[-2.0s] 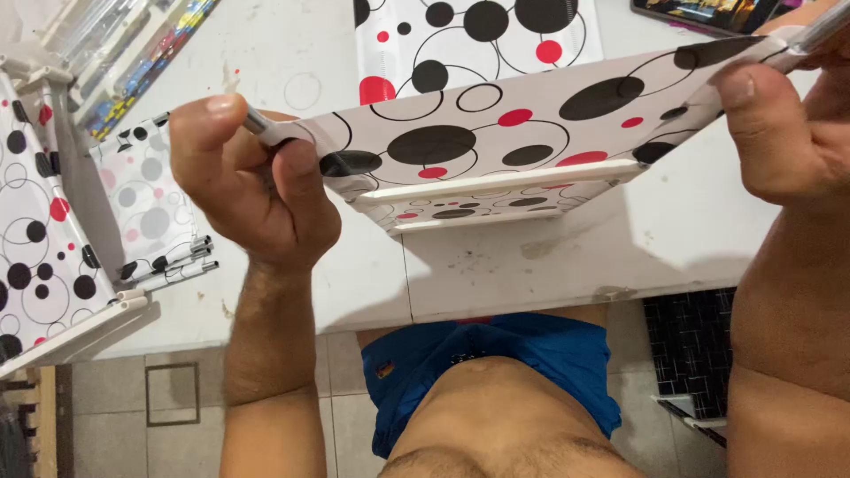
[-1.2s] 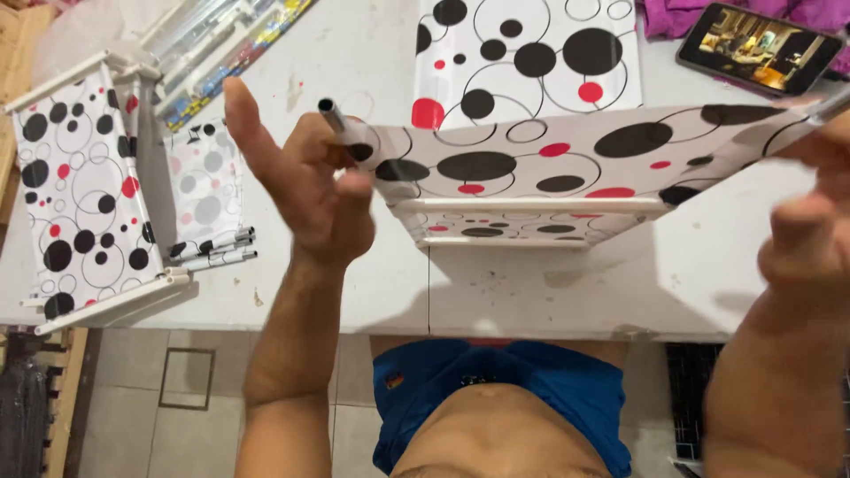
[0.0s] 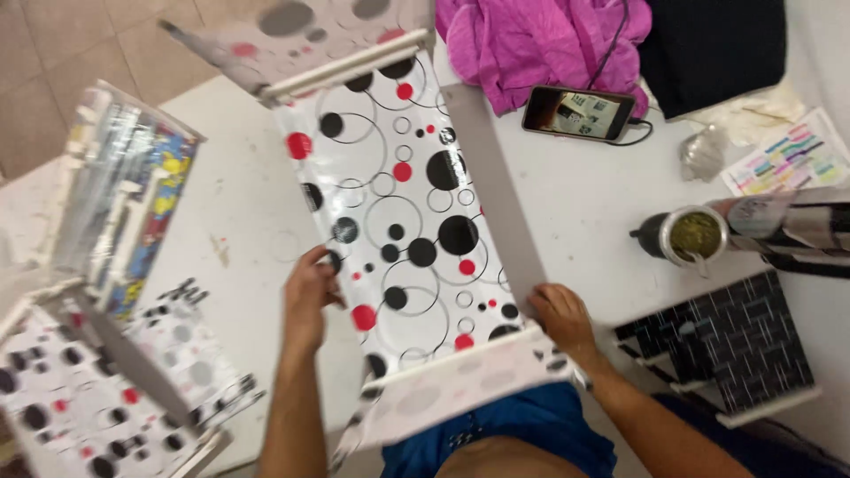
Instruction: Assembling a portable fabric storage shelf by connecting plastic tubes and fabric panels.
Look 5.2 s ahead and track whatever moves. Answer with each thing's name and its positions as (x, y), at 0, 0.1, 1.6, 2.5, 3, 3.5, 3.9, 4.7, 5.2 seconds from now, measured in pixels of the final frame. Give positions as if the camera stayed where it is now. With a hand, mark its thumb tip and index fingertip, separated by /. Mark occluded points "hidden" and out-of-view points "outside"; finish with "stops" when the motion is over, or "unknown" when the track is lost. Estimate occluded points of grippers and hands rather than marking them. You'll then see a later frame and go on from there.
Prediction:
polka-dot fabric shelf frame: (396, 219) (394, 227) (390, 271) (390, 271) (367, 263) (389, 228) (366, 213) (348, 233) (348, 233)
polka-dot shelf tier with white end bars: (80, 398) (80, 398) (80, 398) (80, 398) (98, 383) (88, 383) (59, 396) (9, 365) (17, 326)
left hand: (308, 267)/(326, 253) (345, 257)/(354, 251) outside (159, 451)/(183, 447) (178, 445)/(199, 448) (164, 450)/(175, 446) outside outside outside
right hand: (525, 312)/(531, 297) (527, 347)/(533, 313) (573, 333)/(571, 314) (579, 403)/(614, 366) (550, 273)/(552, 295) (437, 251)/(461, 232) (382, 277)/(388, 254) outside (718, 61)/(730, 21)

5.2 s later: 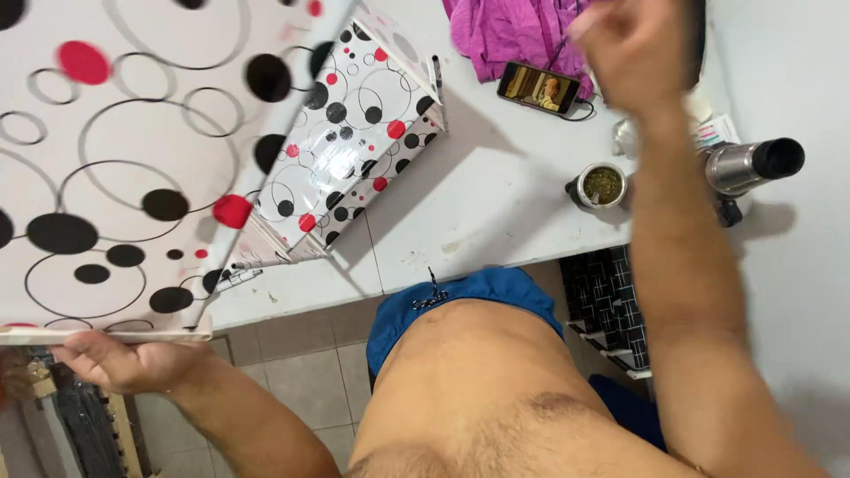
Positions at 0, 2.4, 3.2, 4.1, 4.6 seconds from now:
polka-dot fabric shelf frame: (343, 153) (343, 153) (327, 210) (304, 255) (286, 260)
polka-dot shelf tier with white end bars: (126, 146) hidden (286, 144) (318, 161) (291, 155)
left hand: (74, 337)/(49, 338) (141, 147)/(148, 135) (198, 126)/(196, 108) (160, 130)/(178, 141) (199, 255)/(204, 249)

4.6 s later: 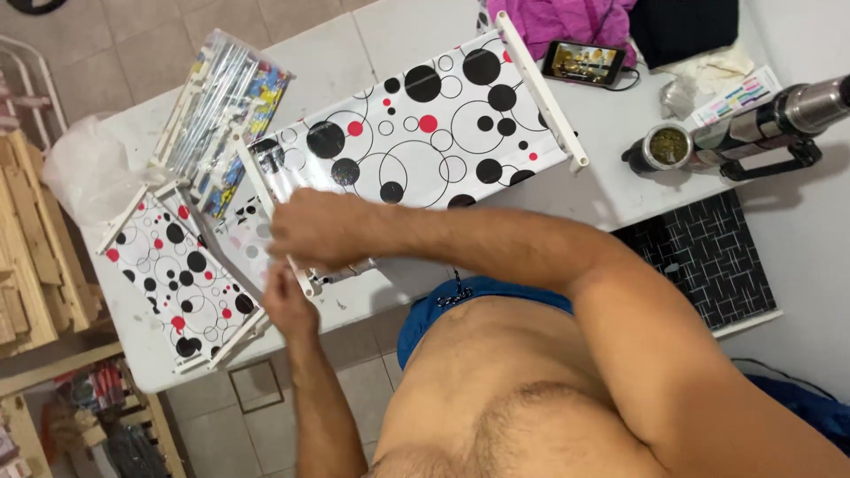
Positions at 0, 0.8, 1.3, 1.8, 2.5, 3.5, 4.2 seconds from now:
polka-dot fabric shelf frame: (348, 270) (466, 195) (471, 193) (471, 189) (467, 206) (395, 186) (448, 136)
polka-dot shelf tier with white end bars: (405, 146) (402, 136) (399, 136) (396, 132) (395, 159) (399, 112) (429, 90)
left hand: (288, 269)/(291, 262) (339, 267)/(326, 259) (329, 271)/(318, 262) (324, 274)/(316, 271) (333, 274)/(328, 272) (267, 182)/(258, 174) (431, 238)/(412, 215)
right hand: (295, 255)/(283, 245) (301, 287)/(303, 283) (309, 286)/(307, 280) (303, 281)/(299, 275) (327, 267)/(292, 281) (526, 183)/(533, 151) (544, 171)/(549, 111)

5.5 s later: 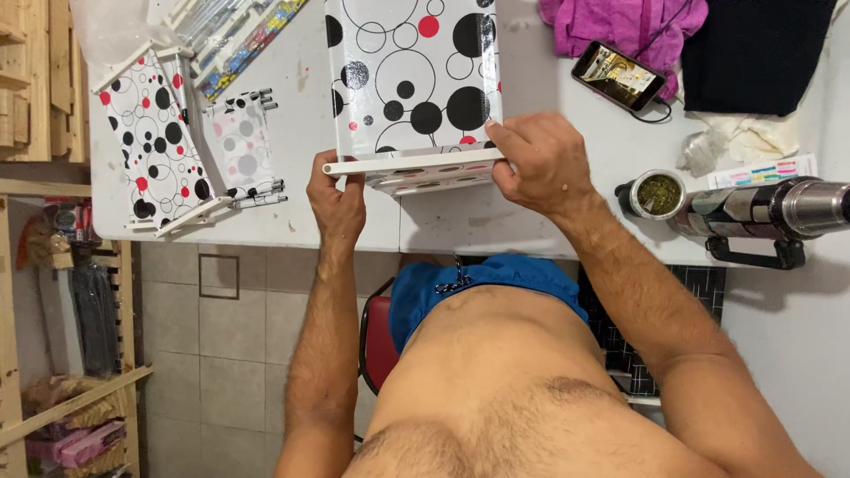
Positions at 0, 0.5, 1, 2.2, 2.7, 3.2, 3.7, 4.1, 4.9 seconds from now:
polka-dot fabric shelf frame: (422, 119) (423, 115) (426, 111) (443, 122) (448, 123) (449, 125) (453, 126) (449, 122) (466, 115)
polka-dot shelf tier with white end bars: (412, 56) (415, 51) (420, 46) (435, 54) (444, 58) (447, 59) stops
left hand: (357, 164)/(352, 158) (348, 160)/(343, 157) (351, 161)/(352, 151) (342, 155)/(363, 156) (353, 155)/(371, 154) (351, 155)/(375, 154) (362, 172)/(376, 150) (365, 169)/(377, 155) (371, 166)/(377, 161)
right hand: (503, 149)/(489, 130) (498, 155)/(507, 129) (502, 149)/(520, 151) (523, 129)/(538, 128) (530, 130)/(542, 135) (530, 131)/(542, 136) (536, 130)/(546, 138) (480, 157)/(481, 120) (373, 164)/(349, 161)

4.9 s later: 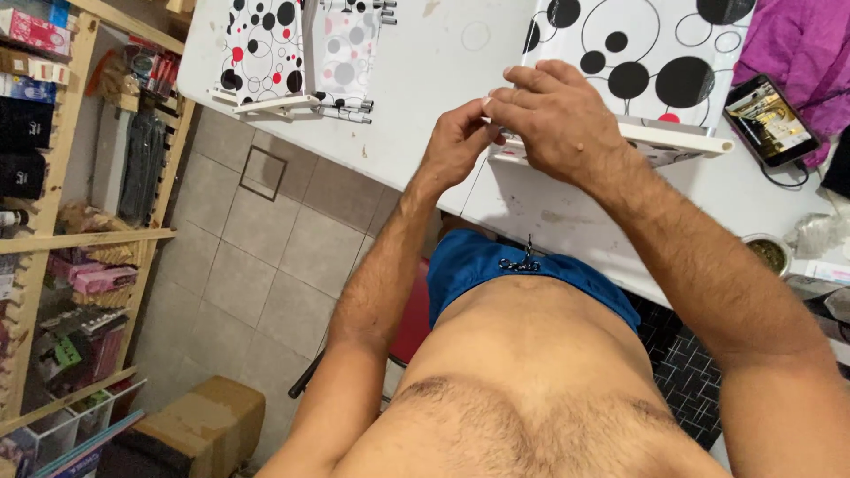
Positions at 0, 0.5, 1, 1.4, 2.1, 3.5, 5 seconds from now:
polka-dot fabric shelf frame: (624, 104) (565, 73) (560, 61) (557, 59) (560, 62) (571, 16) (594, 80)
polka-dot shelf tier with white end bars: (637, 40) (595, 14) (592, 4) (587, 3) (591, 9) outside (629, 38)
left hand: (500, 122)/(506, 119) (495, 113)/(489, 94) (626, 134)/(619, 155) (610, 144)/(622, 148) (618, 147)/(622, 151) (445, 43)/(462, 47) outside
right hand: (507, 120)/(485, 107) (683, 144)/(693, 127) (661, 122)/(656, 111) (660, 119)/(657, 107) (650, 125)/(648, 122) (639, 121)/(611, 132) (634, 170)/(652, 133)

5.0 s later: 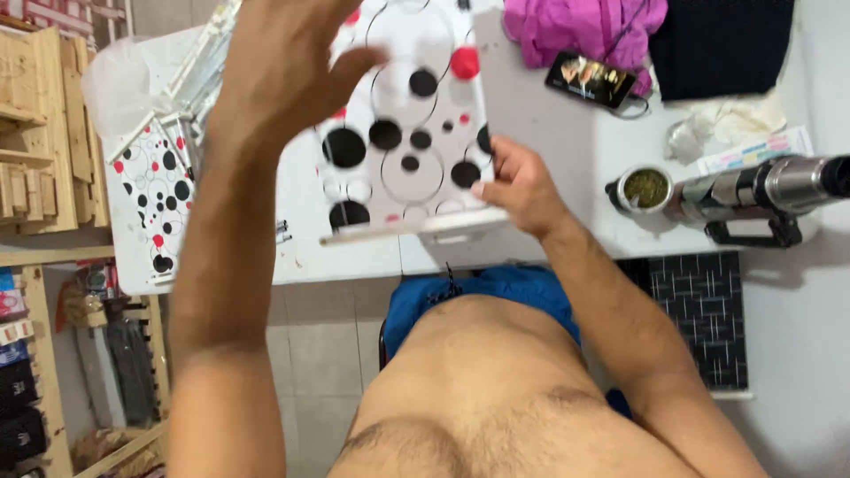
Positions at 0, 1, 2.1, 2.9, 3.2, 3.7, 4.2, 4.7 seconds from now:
polka-dot fabric shelf frame: (405, 133) (418, 92) (371, 97) stops
polka-dot shelf tier with white end bars: (398, 100) (401, 58) (351, 68) stops
small polka-dot side panel with metal rods: (244, 187) (244, 187) (245, 187) (192, 146) (157, 94) (287, 147) (348, 160) (342, 165)
left hand: (378, 74)/outside (339, 196)/(341, 157) (277, 238)/(276, 222) (151, 127)/(156, 124) outside (171, 86)/(149, 33) (284, 121)/(263, 84) (278, 115)/(262, 86)
right hand: (470, 185)/(466, 152) (510, 161)/(489, 113) (544, 180)/(541, 172) (480, 171)/(493, 133) (421, 174)/(432, 131) (422, 156)/(429, 113) (538, 139)/(568, 109) (555, 119)/(576, 70)

